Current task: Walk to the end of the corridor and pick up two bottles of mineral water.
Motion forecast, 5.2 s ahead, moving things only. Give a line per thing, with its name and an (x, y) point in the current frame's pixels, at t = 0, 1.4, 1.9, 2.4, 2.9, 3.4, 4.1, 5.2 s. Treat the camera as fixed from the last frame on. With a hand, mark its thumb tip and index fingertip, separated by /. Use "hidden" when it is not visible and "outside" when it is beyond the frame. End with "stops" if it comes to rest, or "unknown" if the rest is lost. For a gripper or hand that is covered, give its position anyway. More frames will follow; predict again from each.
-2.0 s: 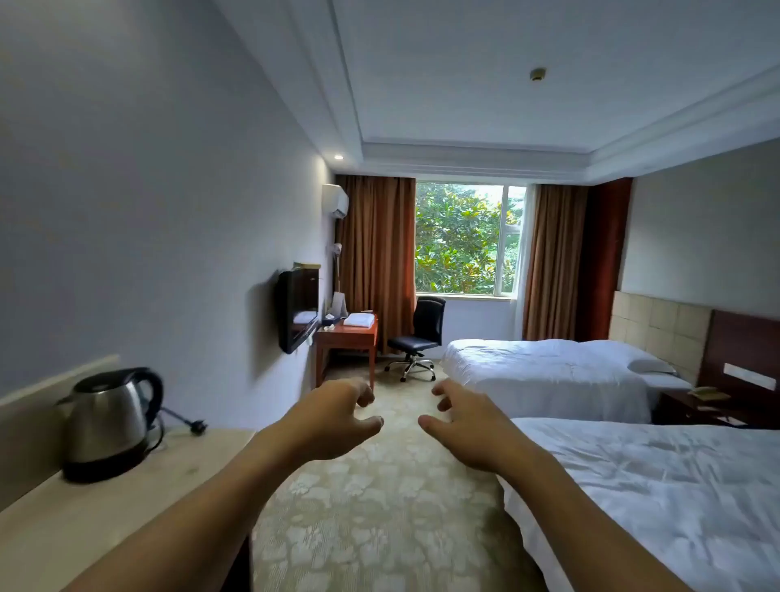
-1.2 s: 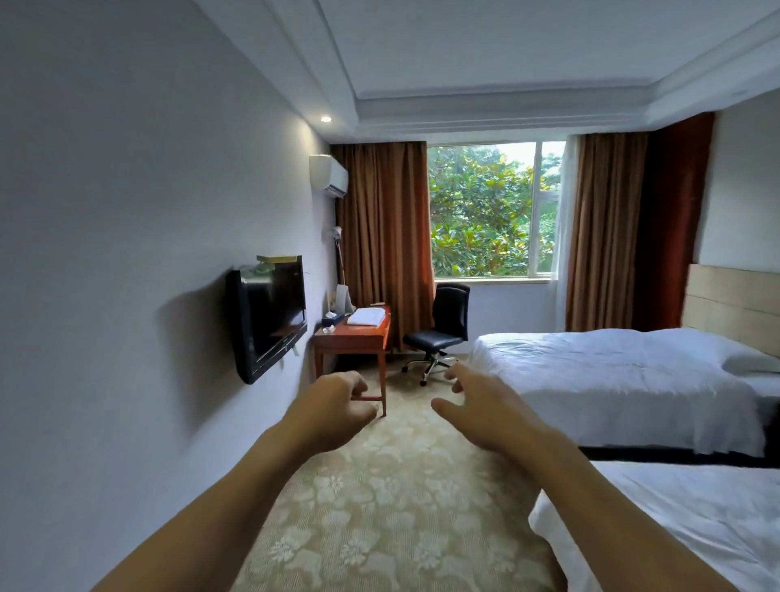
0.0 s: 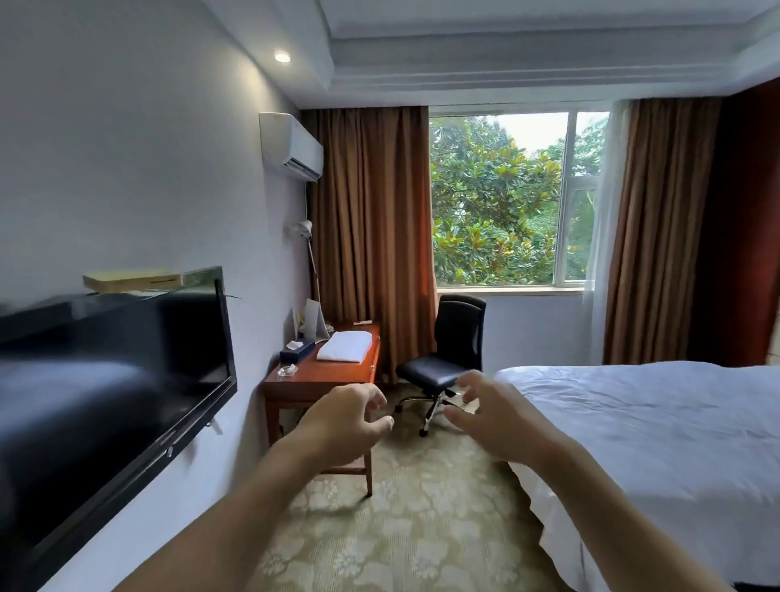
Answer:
left hand: (396, 417)/(388, 400) (218, 326)/(198, 327) (170, 518)/(97, 573) unknown
right hand: (442, 405)/(452, 381) (241, 318)/(232, 310) (176, 457)/(104, 468) unknown

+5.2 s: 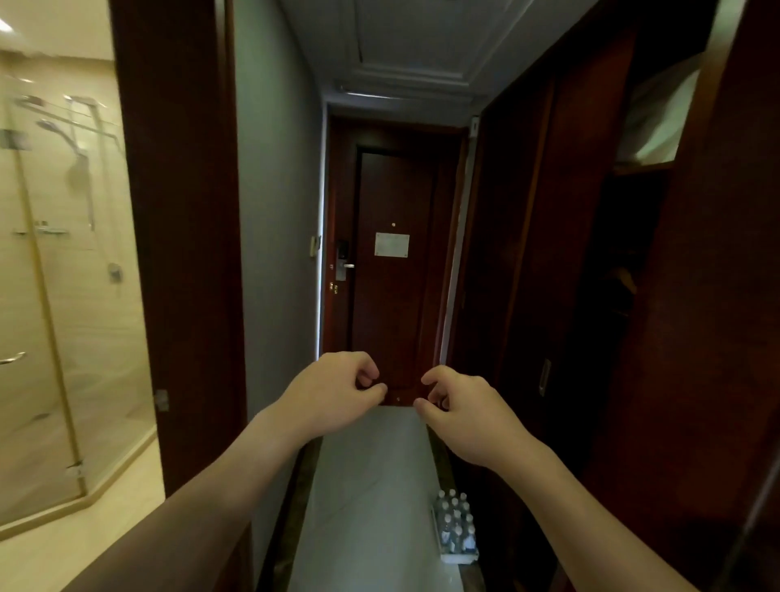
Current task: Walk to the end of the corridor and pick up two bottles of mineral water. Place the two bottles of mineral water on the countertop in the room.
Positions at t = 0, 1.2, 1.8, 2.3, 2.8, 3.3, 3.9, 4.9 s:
clear water bottle with white cap: hidden hidden (449, 488) (449, 488) (449, 497) (466, 407) (485, 293) (491, 306)
clear water bottle with white cap: hidden hidden (456, 510) (456, 510) (455, 514) (471, 421) (497, 304) (484, 325)
left hand: (389, 382)/(381, 373) (445, 341)/(445, 341) (453, 426)/(454, 430) (453, 526)/(450, 521) (449, 539)/(448, 527) (470, 442)/(473, 440) (505, 315)/(509, 315) (509, 329)/(515, 334)
right hand: (411, 396)/(418, 372) (445, 343)/(449, 342) (463, 439)/(463, 443) (452, 525)/(461, 532) (447, 532)/(458, 536) (475, 438)/(480, 440) (512, 310)/(512, 315) (517, 318)/(515, 327)

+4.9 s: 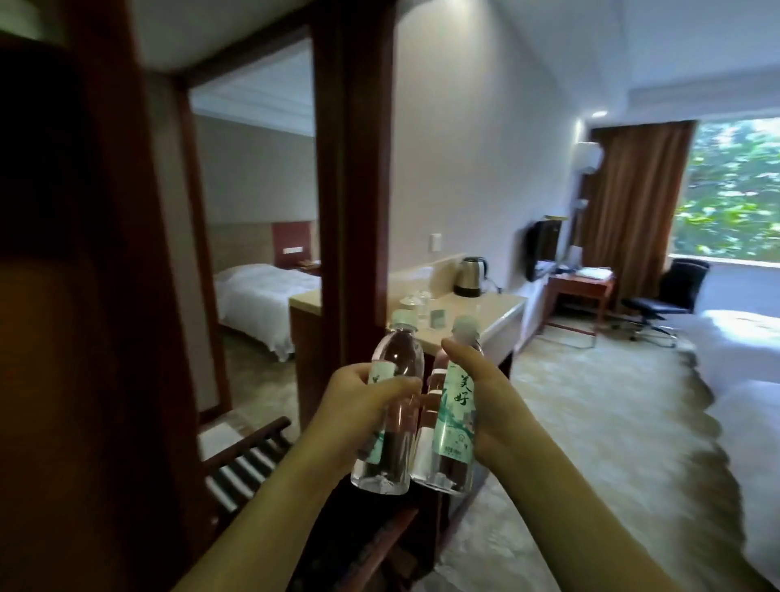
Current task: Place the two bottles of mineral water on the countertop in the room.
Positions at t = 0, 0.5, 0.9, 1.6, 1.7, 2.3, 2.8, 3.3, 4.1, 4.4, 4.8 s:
clear water bottle with white cap: (390, 406) (580, 360) (568, 306) (589, 266) (574, 263) (494, 263) (467, 280) (458, 288) (441, 290) (436, 290) (433, 291)
clear water bottle with white cap: (451, 409) (613, 378) (595, 320) (604, 278) (585, 274) (492, 273) (461, 288) (457, 302) (434, 301) (429, 302) (422, 304)
left hand: (429, 383)/(424, 383) (582, 340)/(588, 355) (583, 302)/(581, 305) (596, 261)/(592, 264) (580, 259)/(577, 261) (491, 261)/(490, 260) (465, 284)/(459, 280) (461, 295)/(447, 290) (451, 299)/(439, 297) (447, 298)/(436, 296) (445, 298)/(432, 296)
right hand: (450, 347)/(439, 366) (602, 334)/(587, 341) (588, 288)/(583, 298) (601, 250)/(589, 262) (585, 251)/(577, 259) (494, 252)/(490, 259) (468, 274)/(465, 275) (469, 295)/(462, 291) (453, 300)/(447, 293) (450, 299)/(444, 295) (445, 300)/(440, 295)

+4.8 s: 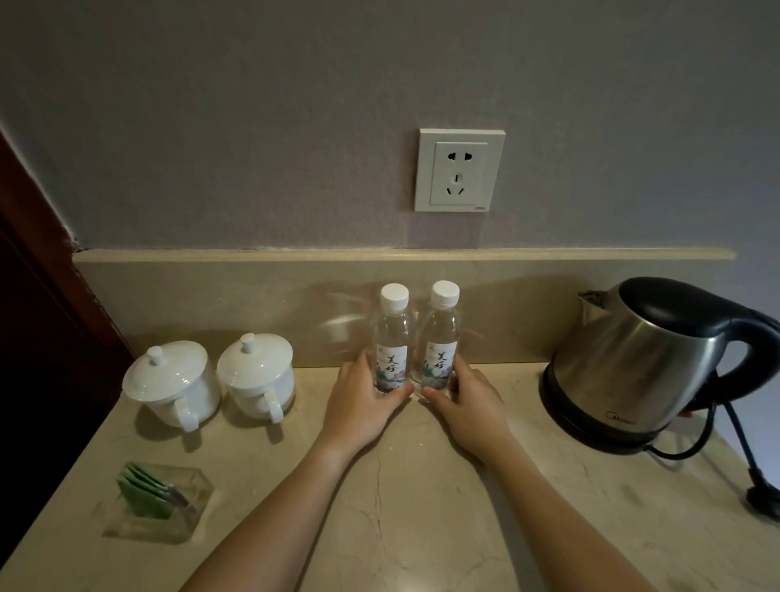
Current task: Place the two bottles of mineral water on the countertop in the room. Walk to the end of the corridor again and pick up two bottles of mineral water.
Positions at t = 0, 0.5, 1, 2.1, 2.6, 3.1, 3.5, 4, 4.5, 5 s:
clear water bottle with white cap: (438, 338) (430, 357) stops
left hand: (413, 386)/(388, 353) (413, 406)/(359, 354) outside unknown
right hand: (424, 387)/(437, 358) (419, 416)/(463, 371) outside unknown

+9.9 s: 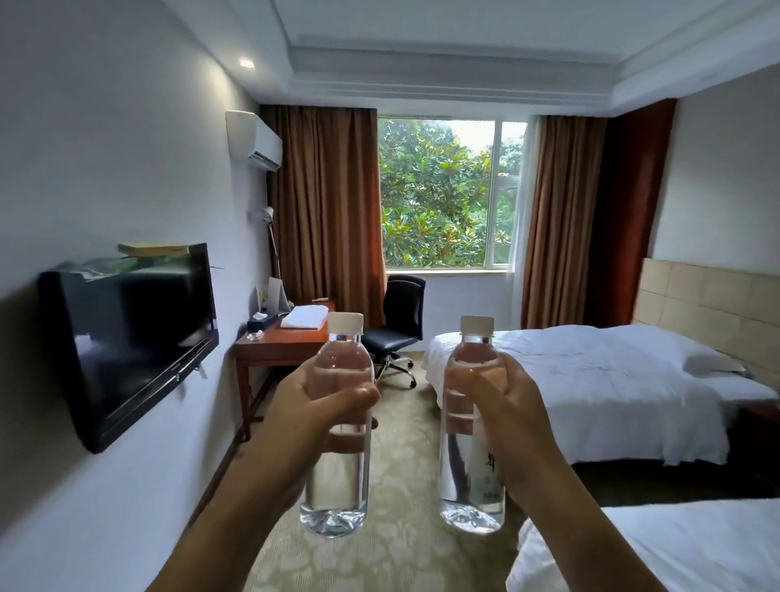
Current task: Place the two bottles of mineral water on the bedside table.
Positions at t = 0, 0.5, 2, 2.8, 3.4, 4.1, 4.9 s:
clear water bottle with white cap: (338, 427) (388, 295) (580, 259) (702, 264) outside outside outside
clear water bottle with white cap: (473, 427) (447, 301) (600, 267) (731, 270) outside outside outside
left hand: (373, 397)/(372, 364) (406, 279)/(406, 271) (586, 255)/(592, 252) (711, 261)/(715, 258) outside outside outside
right hand: (451, 370)/(457, 350) (439, 276)/(444, 276) (601, 254)/(610, 254) (731, 260)/(738, 261) outside outside outside

